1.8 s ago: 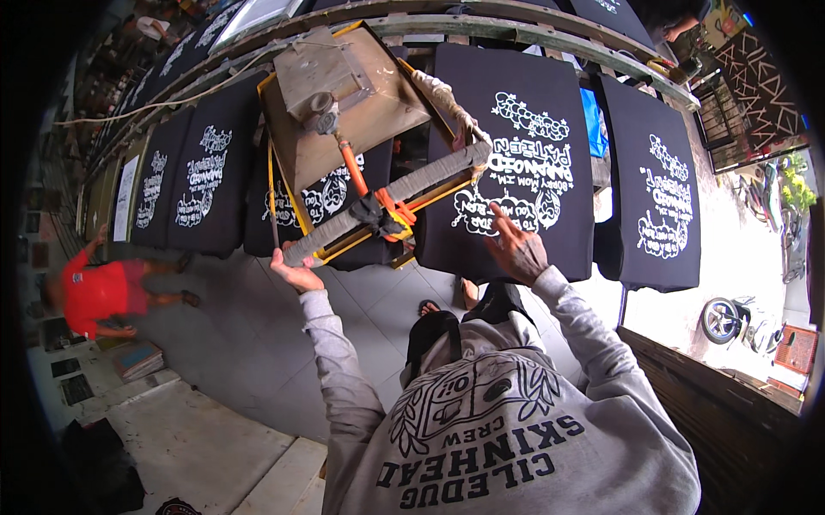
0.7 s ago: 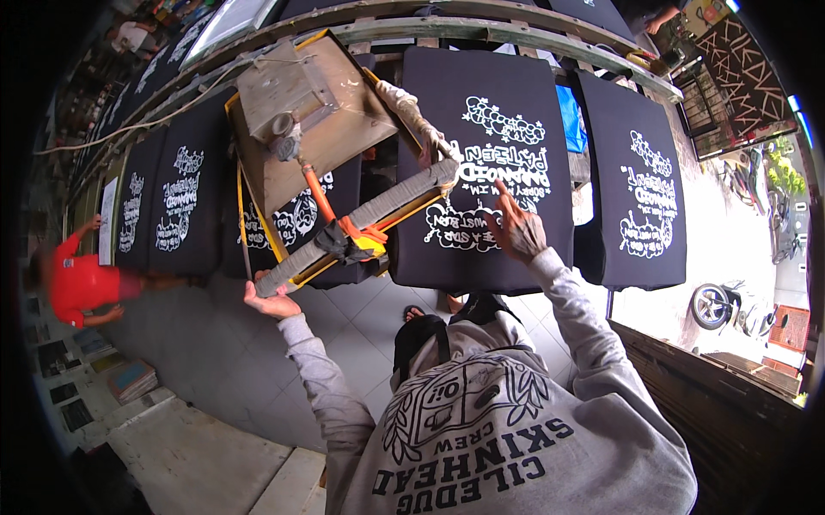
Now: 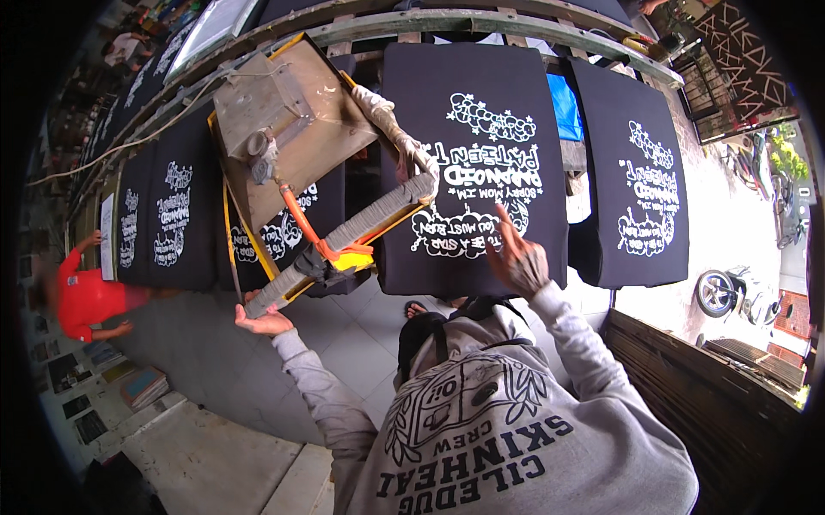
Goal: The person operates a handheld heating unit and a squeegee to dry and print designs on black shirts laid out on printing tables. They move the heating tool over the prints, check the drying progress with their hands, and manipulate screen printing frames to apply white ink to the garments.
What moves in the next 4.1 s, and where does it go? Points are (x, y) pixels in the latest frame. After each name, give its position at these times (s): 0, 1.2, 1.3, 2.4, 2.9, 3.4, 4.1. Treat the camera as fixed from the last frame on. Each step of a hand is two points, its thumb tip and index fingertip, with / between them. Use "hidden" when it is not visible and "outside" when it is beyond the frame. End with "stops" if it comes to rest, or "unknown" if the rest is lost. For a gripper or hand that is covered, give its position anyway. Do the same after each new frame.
metal heating unit with yellow frame: (290, 148) (284, 175) (281, 185) (270, 227) (271, 206) (267, 197) (263, 190)
left hand: (232, 310)/(245, 295) (260, 298)/(276, 291) (262, 315)/(278, 307) (296, 403)/(313, 389) (295, 407)/(309, 399) (279, 398)/(300, 396) (261, 383)/(271, 365)
right hand: (492, 248)/(500, 233) (438, 166)/(440, 163) (437, 183)/(441, 181) (418, 229)/(425, 223) (421, 222)/(421, 223) (415, 211)/(411, 207) (397, 203)/(390, 194)

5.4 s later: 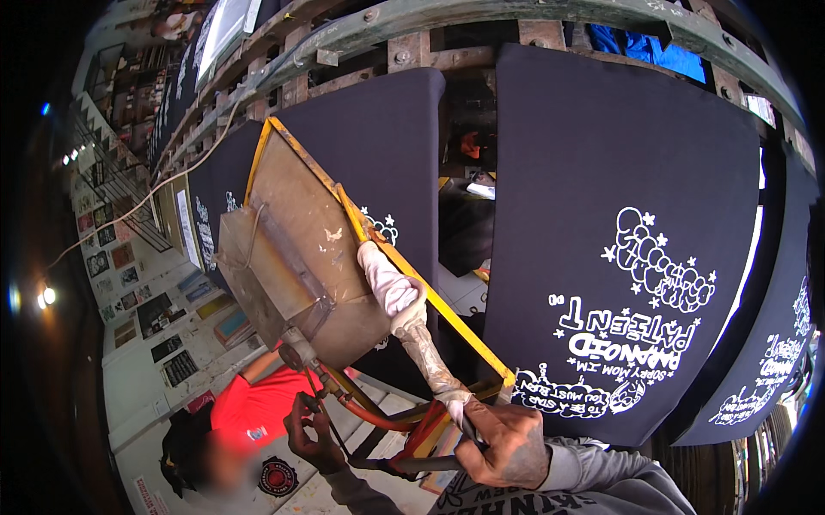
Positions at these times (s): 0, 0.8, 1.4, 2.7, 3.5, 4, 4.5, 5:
metal heating unit with yellow frame: (316, 283) (304, 297) (319, 324) (318, 333) (314, 370) (303, 362) (282, 354) (268, 345)
left hand: (318, 412)/(300, 396) (308, 447)/(291, 425) (334, 421)/(335, 400) (360, 419)/(347, 390) (330, 415)/(310, 395) (304, 390)/(285, 375) (286, 366)/(275, 351) (265, 351)/(257, 338)
right hand: (467, 436)/(464, 399) (472, 434)/(469, 393) (484, 396)/(484, 373) (521, 417)/(535, 395) (502, 416)/(509, 402) (473, 425)/(484, 406) (412, 449)/(429, 433) (395, 440)/(408, 425)

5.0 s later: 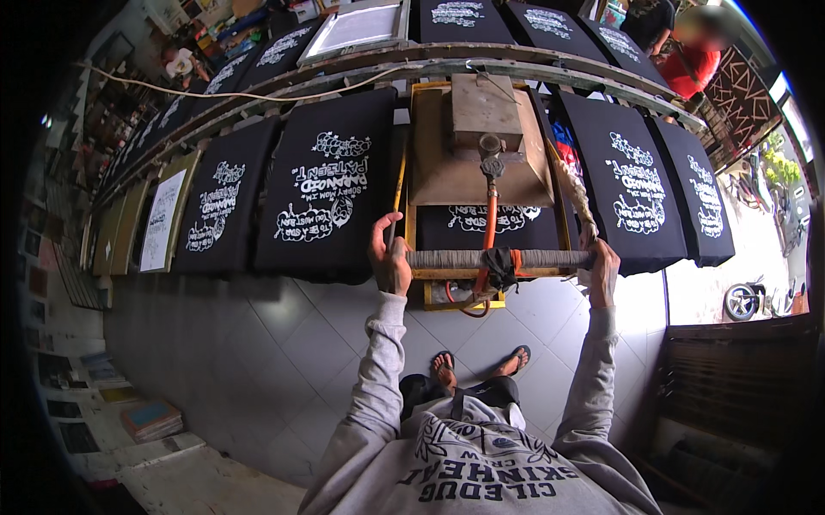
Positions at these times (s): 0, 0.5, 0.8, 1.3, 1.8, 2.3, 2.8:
metal heating unit with yellow frame: (485, 164) (485, 169) (489, 171) (486, 196) (455, 199) (437, 198) (425, 216)
left hand: (400, 239)/(396, 217) (395, 240)/(396, 218) (397, 239)/(400, 217) (362, 229)/(368, 212) (341, 215)/(350, 199) (339, 221)/(348, 210) (329, 243)/(341, 232)
right hand: (602, 240)/(592, 251) (599, 241)/(591, 249) (597, 246)/(588, 249) (572, 272)/(563, 274) (549, 288)/(537, 291) (542, 311)/(523, 314) (506, 361)/(490, 361)

